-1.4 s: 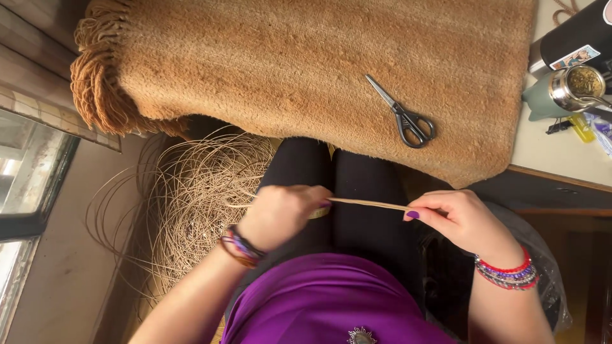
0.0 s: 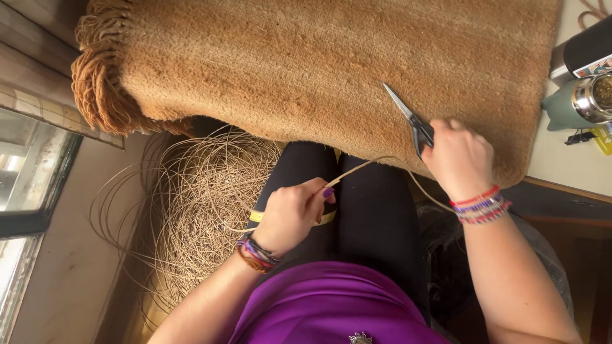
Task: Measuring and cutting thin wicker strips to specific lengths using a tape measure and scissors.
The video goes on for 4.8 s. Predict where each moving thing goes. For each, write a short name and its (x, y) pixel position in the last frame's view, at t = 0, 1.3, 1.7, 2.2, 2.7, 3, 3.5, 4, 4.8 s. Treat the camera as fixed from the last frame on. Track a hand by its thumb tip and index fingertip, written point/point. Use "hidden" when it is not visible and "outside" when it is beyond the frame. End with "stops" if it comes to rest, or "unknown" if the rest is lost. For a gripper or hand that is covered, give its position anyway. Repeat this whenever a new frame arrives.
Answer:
black-handled scissors: (415, 122) (369, 232) (385, 171) (414, 119) stops
bunch of thin wicker strips: (337, 182) (349, 221) (338, 199) (356, 184) (358, 162) (367, 165) (348, 181) (391, 213) (400, 214)
left hand: (328, 192)/(328, 203) (352, 227)/(359, 247) (337, 207)/(347, 220) (360, 193)/(373, 204) (362, 168)/(380, 158) (371, 171)/(387, 178) (250, 121)/(271, 121) (370, 221)/(375, 218) (367, 218)/(374, 217)
right hand: (428, 151)/(435, 126) (358, 265)/(359, 250) (377, 199)/(387, 178) (368, 196)/(359, 187) (360, 188)/(348, 197) (367, 189)/(349, 189) (414, 206)/(413, 224) (411, 218)/(405, 221) (437, 227)/(439, 233)

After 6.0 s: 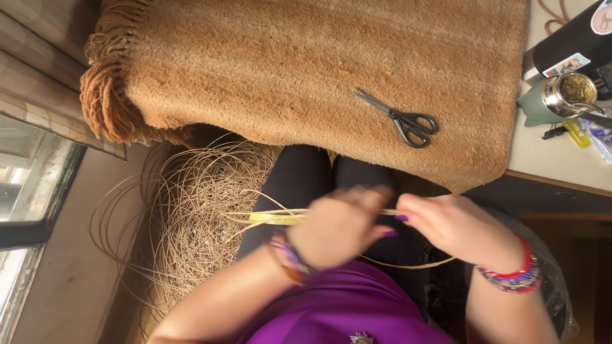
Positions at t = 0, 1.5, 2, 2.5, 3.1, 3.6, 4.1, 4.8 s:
bunch of thin wicker strips: (387, 212) (383, 210) (294, 231) (344, 200) (347, 193) (373, 213) (338, 202) (344, 180)
left hand: (390, 235)/(388, 195) (353, 216)/(357, 212) (392, 227)/(377, 199) (305, 208)/(316, 185) (275, 188)/(285, 181) (354, 219)/(358, 216) (279, 204)/(279, 204) (343, 189)/(342, 203)
right hand: (404, 221)/(416, 223) (421, 219)/(423, 221) (386, 218)/(385, 217) (409, 214)/(408, 215) (431, 212)/(432, 219) (392, 218)/(392, 221) (417, 216)/(423, 222) (416, 144)/(413, 112)

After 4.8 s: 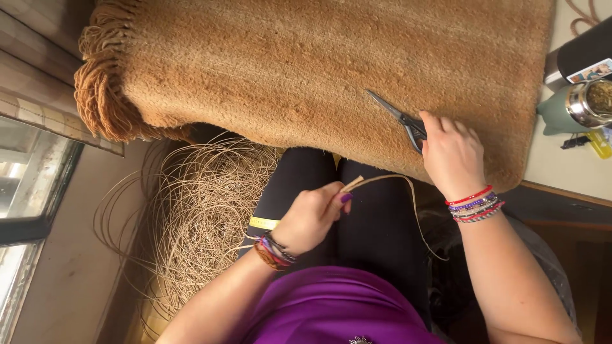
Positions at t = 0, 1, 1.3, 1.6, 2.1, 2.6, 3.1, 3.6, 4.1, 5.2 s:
black-handled scissors: (408, 122) (387, 217) (391, 215) (409, 145) (413, 128) stops
bunch of thin wicker strips: (350, 185) (359, 201) (359, 200) (350, 190) (338, 163) (346, 161) (344, 181) (381, 220) (323, 205) (404, 227)
left hand: (348, 195)/(347, 209) (352, 211)/(346, 218) (358, 209)/(354, 232) (350, 201)/(347, 223) (334, 169)/(353, 162) (347, 167)/(362, 179) (267, 110)/(282, 121) (278, 154)/(274, 141) (387, 230)/(392, 192) (390, 234)/(402, 218)
right hand: (427, 146)/(425, 113) (376, 238)/(377, 236) (381, 238)/(382, 240) (411, 172)/(418, 142) (373, 201)/(368, 208) (365, 204)/(354, 210) (379, 211)/(376, 228) (411, 233)/(427, 243) (390, 219)/(398, 227) (416, 233)/(428, 241)

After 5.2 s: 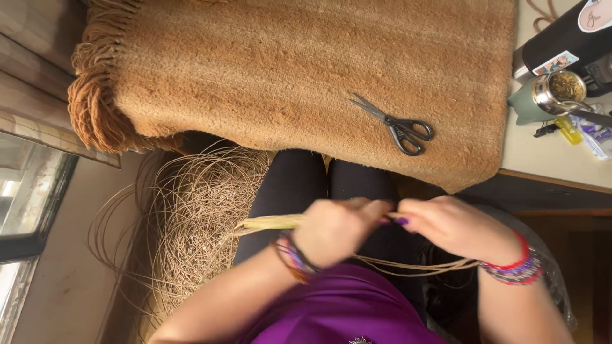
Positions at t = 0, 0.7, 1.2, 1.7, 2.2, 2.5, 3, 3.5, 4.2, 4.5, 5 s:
bunch of thin wicker strips: (392, 216) (308, 230) (367, 194) (383, 197) (389, 211) (383, 191) (390, 213) (370, 208) (287, 213) (357, 194) (335, 202)
left hand: (379, 223)/(389, 207) (401, 235)/(394, 195) (281, 182)/(280, 176) (328, 203)/(339, 188) (390, 235)/(389, 185) (315, 198)/(319, 192) (385, 219)/(374, 216) (359, 227)/(358, 180) (373, 226)/(373, 179) (304, 198)/(322, 183) (276, 208)/(289, 184)
right hand: (404, 222)/(416, 229) (397, 225)/(410, 232) (465, 216)/(474, 227) (438, 213)/(444, 220) (403, 218)/(421, 221) (458, 211)/(460, 213) (399, 216)/(415, 220) (396, 216)/(405, 216) (375, 213)/(381, 214) (412, 204)/(419, 215) (407, 217)/(417, 226)

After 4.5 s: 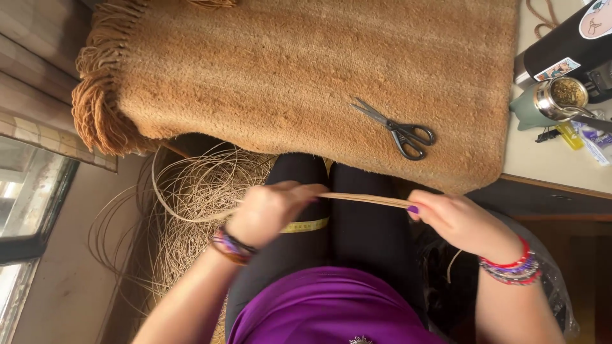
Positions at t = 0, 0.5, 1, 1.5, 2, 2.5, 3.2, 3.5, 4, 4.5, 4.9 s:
black-handled scissors: (395, 127) (395, 127) (397, 128) (407, 157) (381, 202) (383, 205) (413, 128) stops
bunch of thin wicker strips: (359, 198) (337, 205) (360, 188) (324, 170) (351, 190) (354, 190) (343, 164) (330, 150) (334, 141) (358, 188) (382, 207)
left hand: (306, 201)/(324, 187) (278, 212)/(291, 187) (354, 200)/(352, 207) (318, 180)/(327, 193) (342, 197)/(345, 211) (348, 201)/(345, 225) (337, 174)/(344, 197) (334, 159)/(349, 162) (337, 149)/(351, 160) (291, 145)/(273, 103) (356, 211)/(363, 204)
right hand: (413, 209)/(421, 220) (408, 221)/(419, 230) (411, 156)/(407, 136) (405, 183)/(408, 165) (381, 229)/(373, 223) (378, 230)/(379, 233) (367, 198)/(361, 193) (359, 201)/(353, 216) (344, 205)/(337, 199) (384, 200)/(393, 219) (395, 215)/(405, 222)

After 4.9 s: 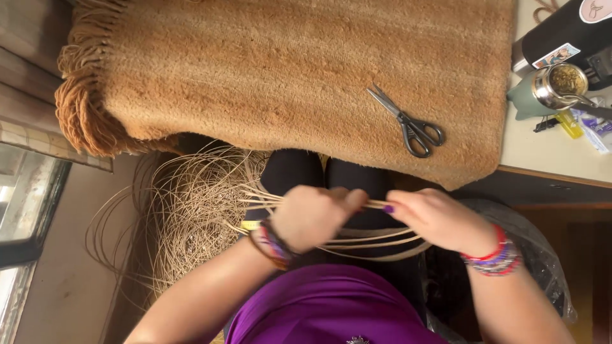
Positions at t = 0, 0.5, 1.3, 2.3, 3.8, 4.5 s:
bunch of thin wicker strips: (375, 204) (366, 205) (387, 219) (377, 206) (365, 217) (374, 218)
left hand: (348, 209)/(355, 202) (304, 215)/(308, 175) (380, 242)/(380, 193) (309, 209)/(299, 207) (317, 222)/(306, 215) (361, 239)/(359, 209)
right hand: (389, 211)/(399, 218) (437, 224)/(453, 229) (408, 227)/(431, 232) (460, 222)/(471, 231) (430, 230)/(431, 233) (397, 228)/(404, 227)

